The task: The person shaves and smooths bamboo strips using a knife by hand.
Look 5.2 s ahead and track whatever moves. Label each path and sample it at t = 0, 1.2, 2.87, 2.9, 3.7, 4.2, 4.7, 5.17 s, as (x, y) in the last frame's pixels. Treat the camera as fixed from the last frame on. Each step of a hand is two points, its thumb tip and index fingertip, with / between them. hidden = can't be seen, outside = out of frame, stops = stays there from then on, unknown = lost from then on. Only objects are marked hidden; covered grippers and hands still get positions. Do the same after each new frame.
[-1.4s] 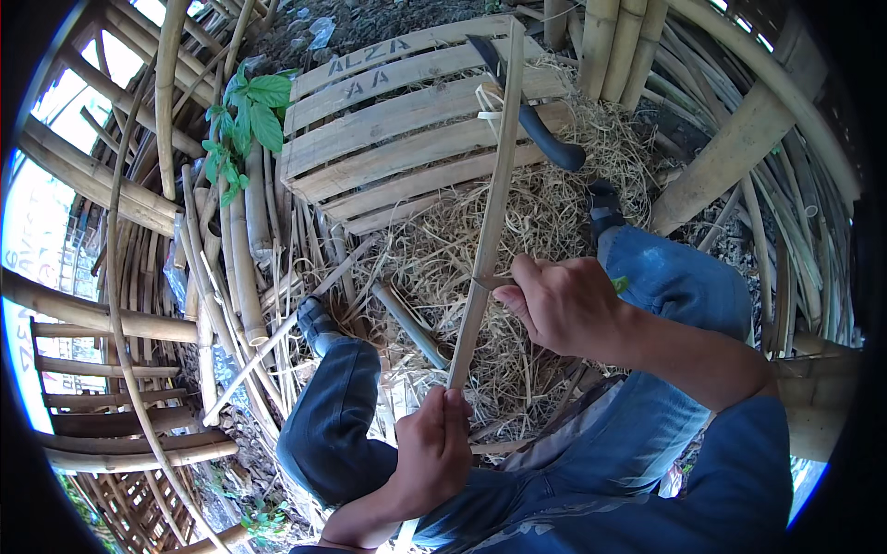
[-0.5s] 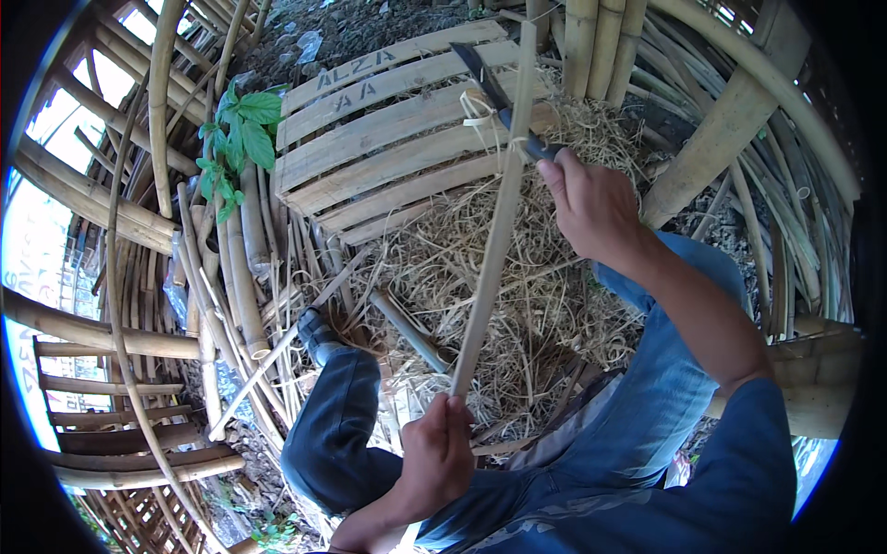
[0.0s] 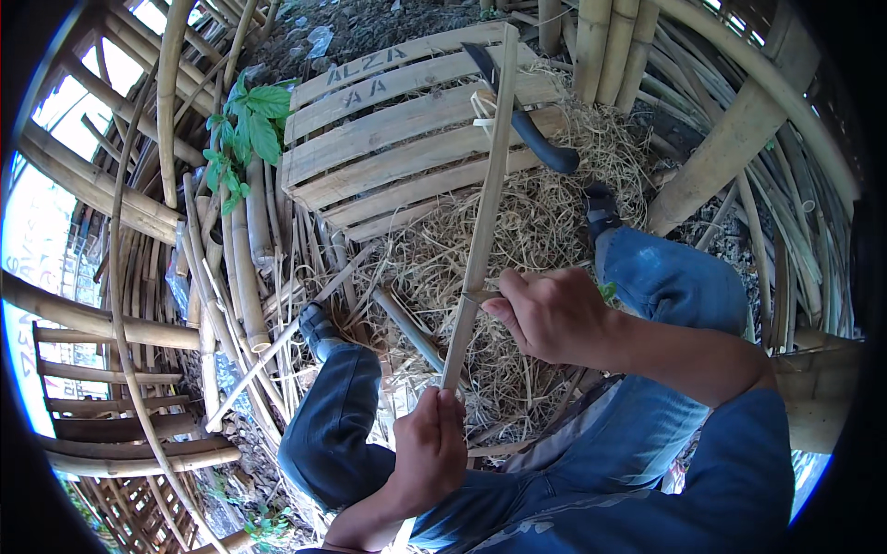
flat bamboo strip: (468, 307) (485, 291) (541, 260) (528, 271) (487, 282) (485, 284) (488, 296) (495, 291)
small green-handled knife: (491, 295) (487, 309) (657, 167) (653, 170) (486, 308) (514, 212) (504, 263) (519, 175)
left hand: (445, 390)/(458, 414) (447, 401)/(459, 429) (458, 444)/(465, 463) (453, 440)/(463, 461) (445, 421)/(457, 441) (449, 433)/(450, 448) (452, 433)/(451, 449) (454, 438)/(449, 455)
right hand: (488, 305)/(515, 296) (491, 314)/(505, 333) (631, 116)/(631, 134) (628, 118)/(628, 136) (493, 314)/(518, 315) (519, 229)/(540, 242) (508, 260)/(529, 270) (525, 186)/(547, 199)

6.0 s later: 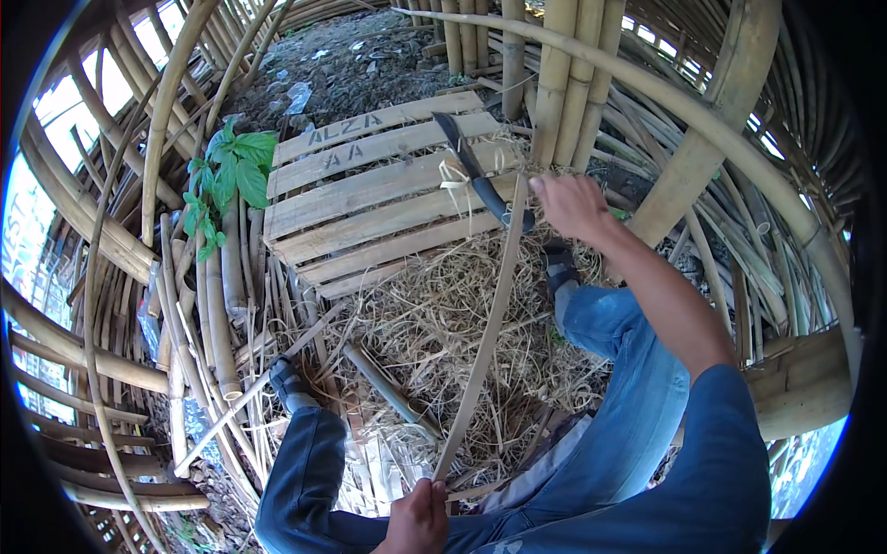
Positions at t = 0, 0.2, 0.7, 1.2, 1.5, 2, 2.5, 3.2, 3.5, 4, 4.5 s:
flat bamboo strip: (486, 346) (474, 335) (464, 363) (419, 392) (423, 379) (434, 395) (432, 401) (442, 363) (458, 375) (464, 369) (463, 379)
small green-handled knife: (532, 177) (545, 173) (503, 270) (424, 405) (434, 391) (451, 328) (542, 178) (450, 375) (463, 393) (471, 383) (474, 358)
left hand: (439, 490)/(437, 498) (432, 484)/(435, 490) (434, 465)/(442, 470) (418, 414)/(444, 431) (418, 408)/(444, 435) (427, 412)/(450, 448) (429, 418)/(454, 445) (429, 386)/(455, 390) (455, 398)/(465, 400) (457, 391)/(467, 407) (454, 388)/(469, 405)
right hand: (528, 192)/(542, 201) (545, 173)/(558, 184) (474, 278)/(480, 298) (423, 411)/(449, 397) (430, 397)/(465, 370) (449, 335)/(480, 307) (545, 179)/(552, 197) (452, 377)/(461, 370) (467, 394)/(471, 405) (484, 381)/(481, 386) (489, 354)/(489, 361)

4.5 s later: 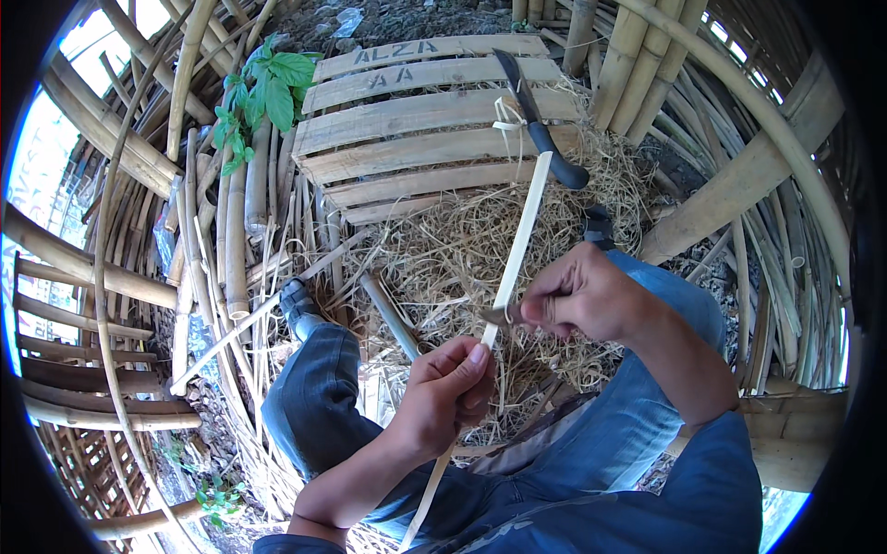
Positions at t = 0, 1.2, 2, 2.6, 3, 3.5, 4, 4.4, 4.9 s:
flat bamboo strip: (489, 337) (491, 330) (488, 350) (485, 341) (480, 351) (472, 345) (473, 345) (460, 348) (465, 344)
small green-handled knife: (506, 316) (511, 282) (497, 302) (488, 316) (483, 333) (485, 305) (528, 226) (610, 139) (485, 320)
left hand: (478, 345)/(490, 367) (477, 345)/(490, 372) (476, 366)/(481, 394) (488, 358)/(490, 379) (497, 356)/(502, 385) (480, 358)/(480, 378) (473, 363)/(475, 394) (452, 363)/(468, 389) (457, 347)/(477, 383)
right hand: (524, 314)/(522, 322) (521, 291)/(548, 287) (634, 160)/(624, 188) (495, 325)/(523, 316) (489, 344)/(516, 328) (493, 317)/(520, 303) (539, 232)/(567, 230) (614, 159)/(621, 180) (476, 337)/(532, 316)

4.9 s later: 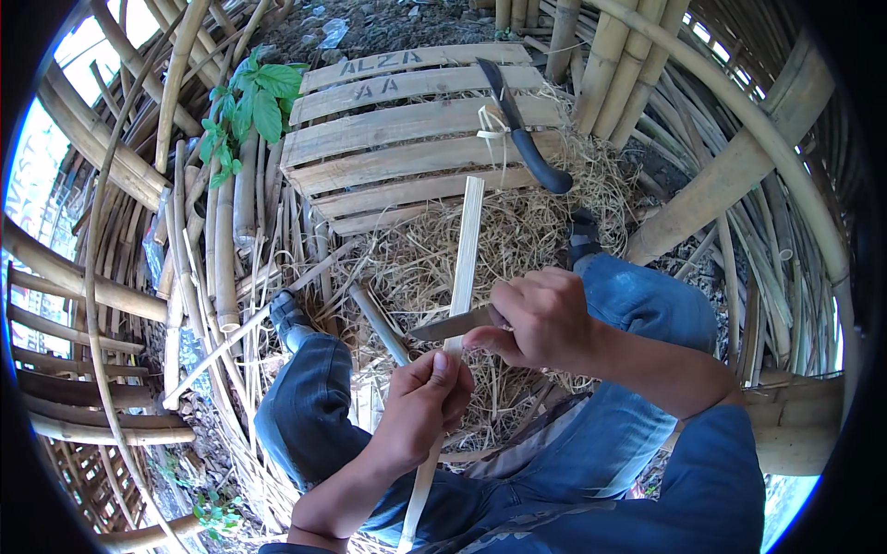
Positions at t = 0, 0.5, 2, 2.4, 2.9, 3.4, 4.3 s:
flat bamboo strip: (455, 346) (459, 343) (457, 356) (450, 351) (468, 365) (461, 355) (552, 328)
small green-handled knife: (474, 321) (498, 271) (543, 169) (472, 337) (562, 167) (503, 253) (644, 150)
left hand: (447, 349)/(469, 384) (450, 354)/(469, 396) (455, 379)/(447, 386) (441, 361)/(451, 395) (457, 376)/(465, 414) (453, 367)/(461, 409) (501, 402)/(501, 412)
right hand: (465, 338)/(520, 317) (484, 295)/(546, 276) (542, 177)/(576, 208) (470, 336)/(522, 323) (557, 172)/(568, 204) (501, 271)/(533, 274) (615, 135)/(603, 161)

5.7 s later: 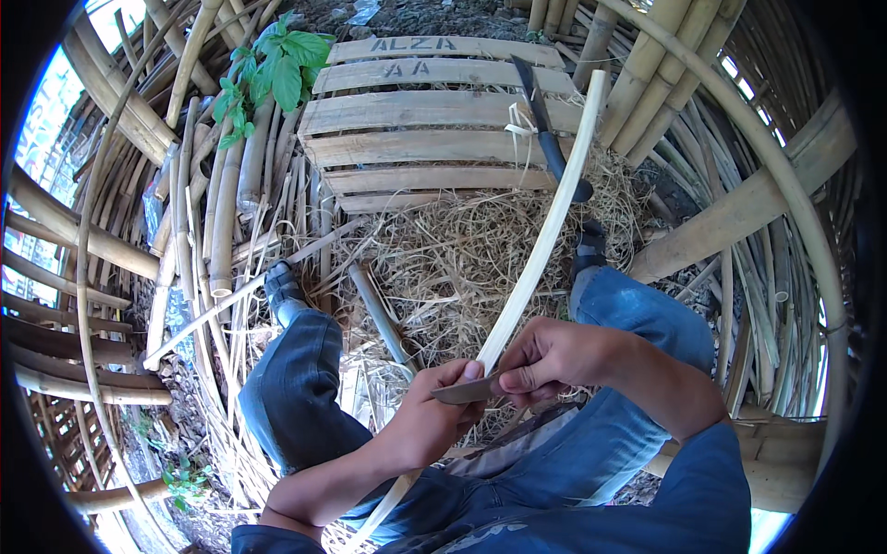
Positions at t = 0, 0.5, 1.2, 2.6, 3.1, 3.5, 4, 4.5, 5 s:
flat bamboo strip: (510, 316) (503, 297) (510, 297) (502, 319) (521, 309) (564, 308) (488, 278) (495, 291) (502, 293)
small green-handled knife: (484, 389) (493, 346) (500, 341) (636, 191) (573, 236) (662, 188) (466, 364) (482, 324) (515, 266)
left hand: (479, 356)/(488, 392) (475, 353)/(482, 395) (480, 356)/(493, 387) (479, 387)/(489, 412) (492, 376)/(506, 393) (496, 394)/(507, 413) (449, 340)/(462, 388) (457, 348)/(469, 393) (462, 355)/(470, 402)
right hand: (494, 382)/(513, 404) (515, 340)/(522, 362) (494, 358)/(518, 346) (638, 186)/(614, 214) (543, 227)/(536, 255) (641, 160)/(620, 184) (470, 370)/(500, 359) (489, 329)/(515, 332) (517, 273)/(535, 283)

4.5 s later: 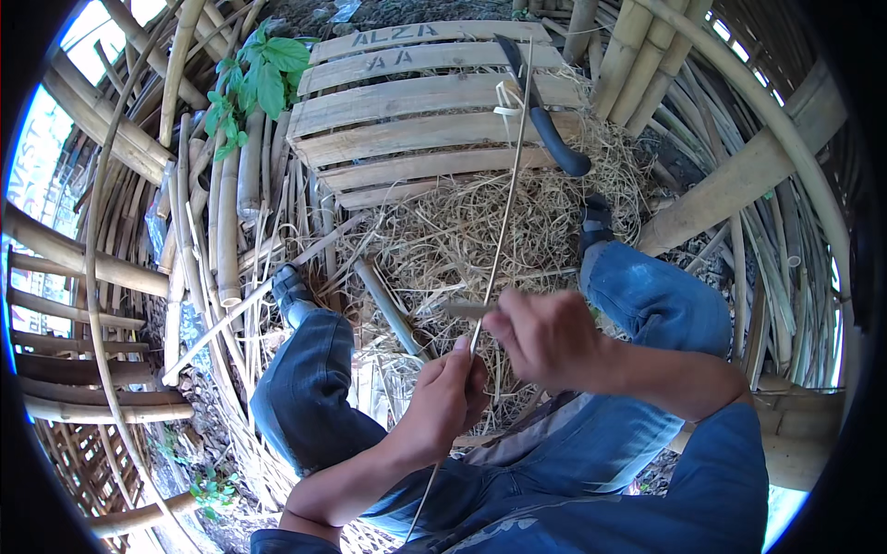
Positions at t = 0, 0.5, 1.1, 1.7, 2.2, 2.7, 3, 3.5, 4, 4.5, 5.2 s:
flat bamboo strip: (492, 277) (499, 278) (531, 274) (506, 260) (526, 268) (544, 267) (553, 267) (578, 270) (510, 274) (509, 256) (539, 259)
small green-handled knife: (481, 312) (509, 249) (584, 156) (511, 289) (517, 294) (608, 163) (636, 138) (673, 101) (612, 198) (485, 346) (506, 364)
left hand: (458, 338)/(473, 384) (463, 345)/(476, 392) (468, 369)/(472, 415) (453, 356)/(462, 405) (461, 369)/(466, 410) (468, 388)/(468, 422) (466, 393)/(467, 435) (473, 411)/(470, 441) (460, 387)/(466, 410) (476, 359)/(493, 361) (515, 375)/(522, 355)
right hand: (488, 317)/(516, 317) (511, 257)/(533, 265) (591, 169)/(593, 194) (511, 292)/(541, 282) (528, 281)/(545, 285) (617, 171)/(613, 190) (640, 148)/(639, 159) (679, 105)/(676, 110) (703, 122)/(693, 150) (487, 345)/(501, 372) (512, 356)/(518, 377)

